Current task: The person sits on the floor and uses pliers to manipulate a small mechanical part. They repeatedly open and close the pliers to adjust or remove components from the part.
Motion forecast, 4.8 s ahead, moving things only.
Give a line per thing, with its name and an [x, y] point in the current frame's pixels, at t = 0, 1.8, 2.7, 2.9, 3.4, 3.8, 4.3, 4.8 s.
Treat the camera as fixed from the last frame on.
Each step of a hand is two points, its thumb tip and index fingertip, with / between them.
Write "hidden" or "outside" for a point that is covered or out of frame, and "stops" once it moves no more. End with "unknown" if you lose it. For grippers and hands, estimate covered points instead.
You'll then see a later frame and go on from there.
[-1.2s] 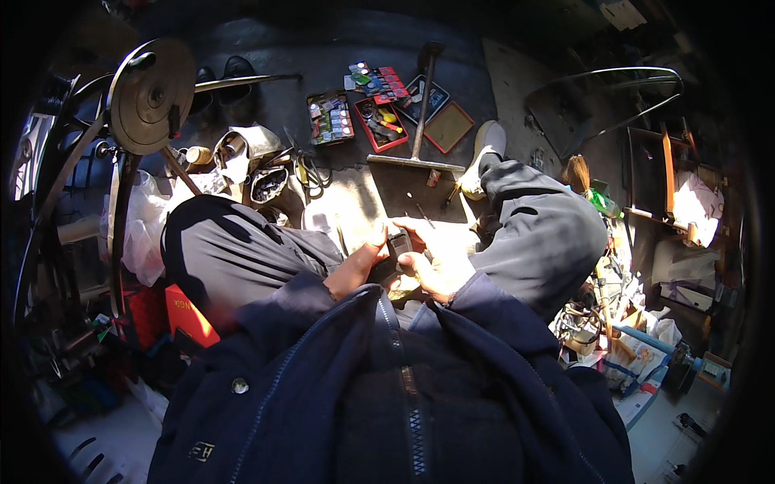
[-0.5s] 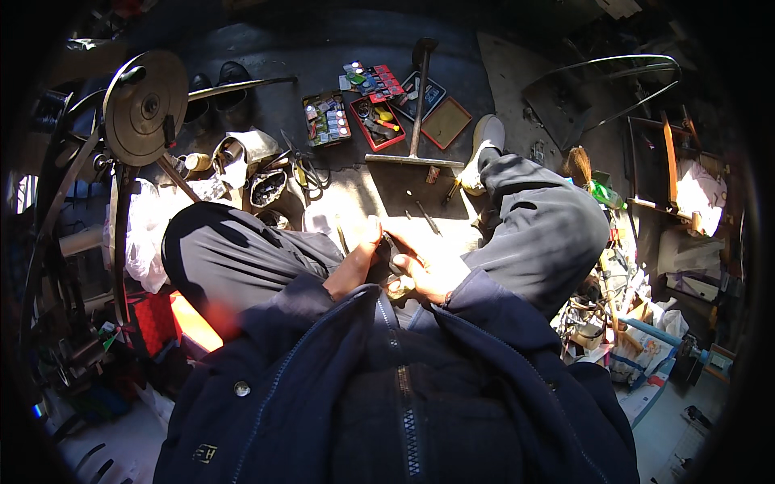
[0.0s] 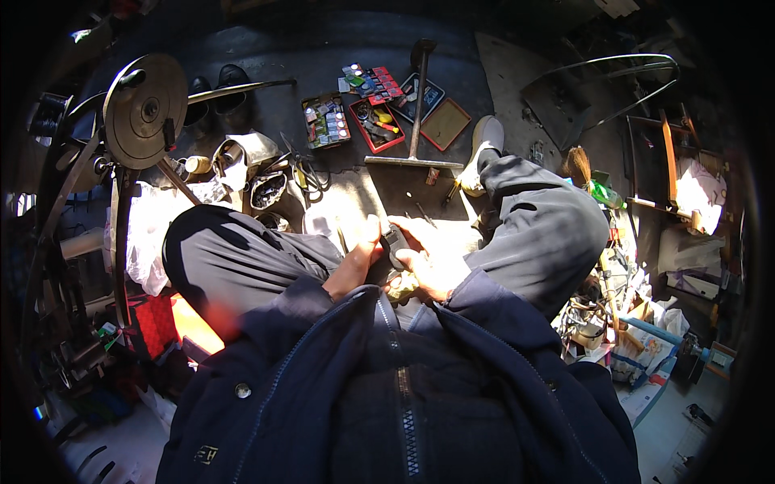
black key fob cover: [395, 247] [392, 263] [387, 263] [387, 263] [387, 264] [388, 260] stops
left hand: [376, 221]/[407, 243] [394, 258]/[405, 248] [359, 213]/[405, 240] [359, 208]/[407, 252] [366, 213]/[413, 237] [370, 212]/[415, 231] [366, 208]/[409, 245] [383, 218]/[407, 246]
right hand: [405, 255]/[393, 221] [393, 284]/[390, 233] [383, 282]/[385, 238] [383, 282]/[387, 238] [388, 284]/[390, 241] [389, 282]/[381, 238] [394, 261]/[391, 234] [395, 239]/[400, 228]

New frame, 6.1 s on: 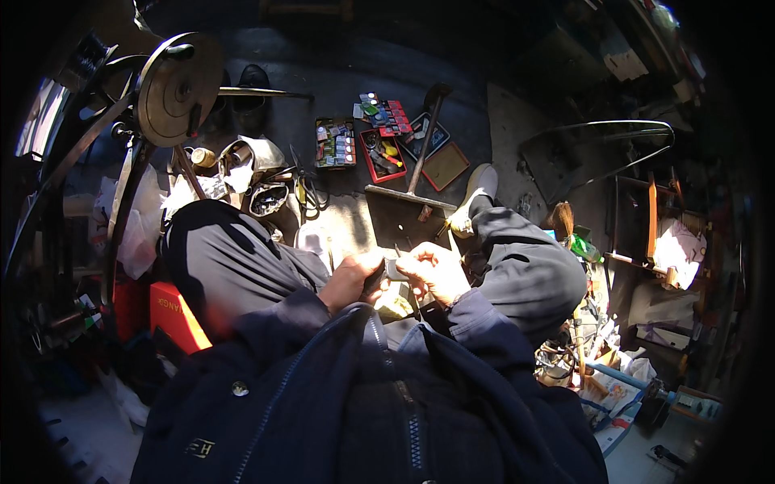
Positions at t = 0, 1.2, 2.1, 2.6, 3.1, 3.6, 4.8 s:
black key fob body: [374, 277] [375, 259] [379, 251] [386, 258] [384, 259] [377, 258] [366, 256]
black key fob cover: [396, 269] [381, 259] [383, 251] [388, 258] [386, 259] [381, 259] [370, 257]
left hand: [381, 276]/[383, 277] [393, 264]/[397, 251] [387, 255]/[398, 243] [381, 256]/[394, 249] [383, 266]/[391, 251] [367, 263]/[369, 245] [353, 250]/[360, 239]
right hand: [399, 262]/[410, 265] [388, 274]/[387, 279] [387, 258]/[381, 263] [379, 273]/[382, 257] [389, 279]/[395, 257] [386, 282]/[394, 256] [385, 280]/[383, 261]

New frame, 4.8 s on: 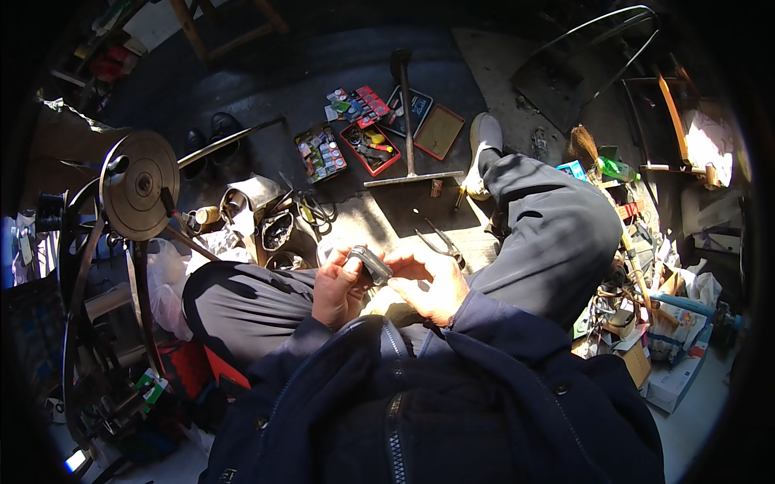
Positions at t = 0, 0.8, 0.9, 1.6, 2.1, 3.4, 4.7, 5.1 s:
black key fob body: [368, 264] [378, 275] [378, 275] [380, 268] [389, 259] [398, 267] [394, 247] [395, 257]
black key fob cover: [373, 264] [381, 275] [382, 275] [384, 268] [393, 260] [402, 267] [396, 246] [397, 256]
left hand: [353, 262]/[361, 246] [373, 269]/[380, 255] [374, 269]/[380, 255] [377, 264]/[377, 253] [386, 271]/[388, 240] [399, 275]/[382, 252] [391, 263]/[396, 240] [397, 270]/[403, 251]
right hand: [393, 283]/[385, 264] [394, 291]/[388, 265] [395, 291]/[390, 264] [386, 287]/[389, 257] [394, 282]/[395, 243] [398, 279]/[402, 250] [393, 277]/[395, 248] [399, 286]/[394, 266]

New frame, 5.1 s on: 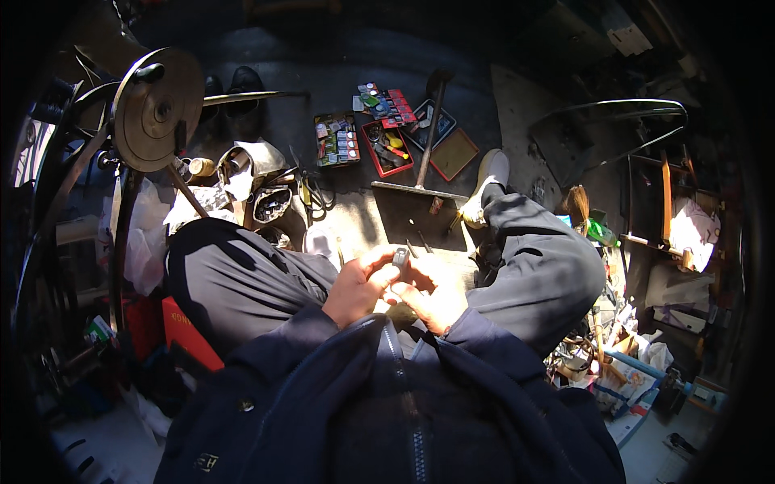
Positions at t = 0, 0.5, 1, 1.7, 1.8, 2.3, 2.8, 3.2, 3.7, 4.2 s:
black key fob body: [400, 261] [402, 266] [406, 273] [403, 279] [404, 279] [402, 279] [403, 282] [403, 285] [402, 281] [397, 277]
black key fob cover: [402, 261] [406, 266] [408, 273] [407, 279] [407, 279] [405, 279] [405, 282] [407, 285] [408, 280] [408, 276]
left hand: [399, 275]/[408, 258] [399, 282]/[410, 262] [398, 297]/[412, 250] [396, 307]/[412, 257] [397, 308]/[413, 257] [402, 307]/[413, 257] [399, 308]/[410, 260] [401, 310]/[416, 262] [398, 310]/[411, 260] [395, 301]/[412, 253]
right hand: [397, 290]/[396, 270] [403, 289]/[395, 272] [410, 294]/[396, 276] [405, 293]/[394, 279] [405, 294]/[394, 276] [404, 295]/[395, 266] [408, 276]/[401, 268] [411, 271]/[406, 277] [398, 300]/[395, 268] [401, 299]/[396, 275]

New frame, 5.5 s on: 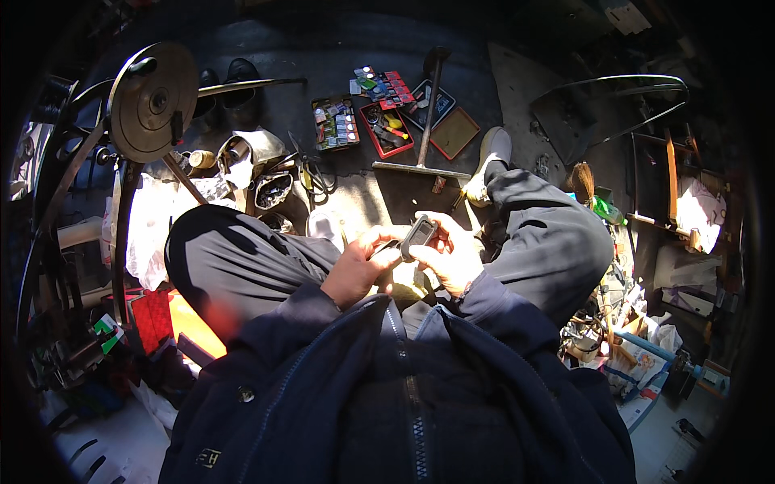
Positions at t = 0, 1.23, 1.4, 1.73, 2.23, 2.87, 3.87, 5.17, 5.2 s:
black key fob body: [387, 252] [374, 261] [375, 268] [380, 262] [387, 260] [380, 256] [377, 257] [385, 267] [385, 268]
black key fob cover: [419, 237] [386, 257] [385, 265] [391, 250] [394, 251] [399, 245] [404, 244] [415, 241] [414, 241]
left hand: [400, 256]/[406, 244] [354, 212]/[399, 251] [360, 212]/[391, 249] [381, 224]/[400, 234] [391, 229]/[402, 224] [380, 231]/[396, 226] [383, 225]/[391, 245] [388, 266]/[398, 252] [388, 267]/[398, 254]
right hand: [412, 249]/[417, 214] [410, 262]/[386, 246] [408, 261]/[385, 253] [403, 246]/[403, 229] [398, 238]/[402, 235] [391, 260]/[390, 227] [407, 246]/[402, 227] [413, 246]/[418, 212] [414, 245]/[418, 213]

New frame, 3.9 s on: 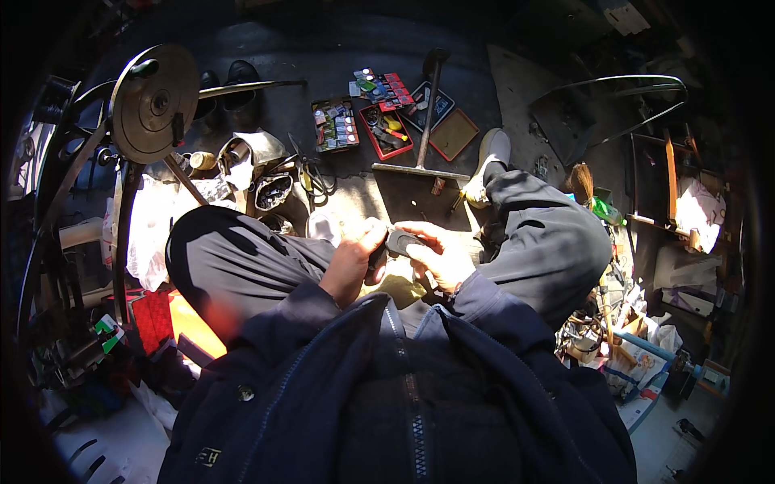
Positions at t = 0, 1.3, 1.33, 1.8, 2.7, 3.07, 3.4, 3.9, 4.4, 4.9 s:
black key fob body: [377, 258] [385, 268] [385, 268] [384, 267] [378, 265] [376, 269] [383, 270] [399, 253] [401, 252] [406, 248]
black key fob cover: [403, 244] [414, 242] [414, 242] [405, 243] [397, 247] [386, 259] [388, 267] [404, 253] [406, 251] [409, 248]
left hand: [382, 226]/[390, 245] [387, 266]/[397, 253] [387, 267]/[397, 254] [381, 224]/[406, 246] [369, 209]/[406, 252] [373, 210]/[410, 251] [372, 211]/[408, 250] [408, 273]/[421, 237] [411, 272]/[413, 214] [408, 264]/[423, 238]
right hand: [407, 247]/[401, 228] [412, 247]/[417, 213] [413, 246]/[417, 214] [414, 252]/[401, 210] [410, 254]/[398, 219] [408, 259]/[384, 242] [410, 265]/[385, 254] [413, 252]/[406, 231] [417, 247]/[406, 230] [420, 246]/[409, 233]

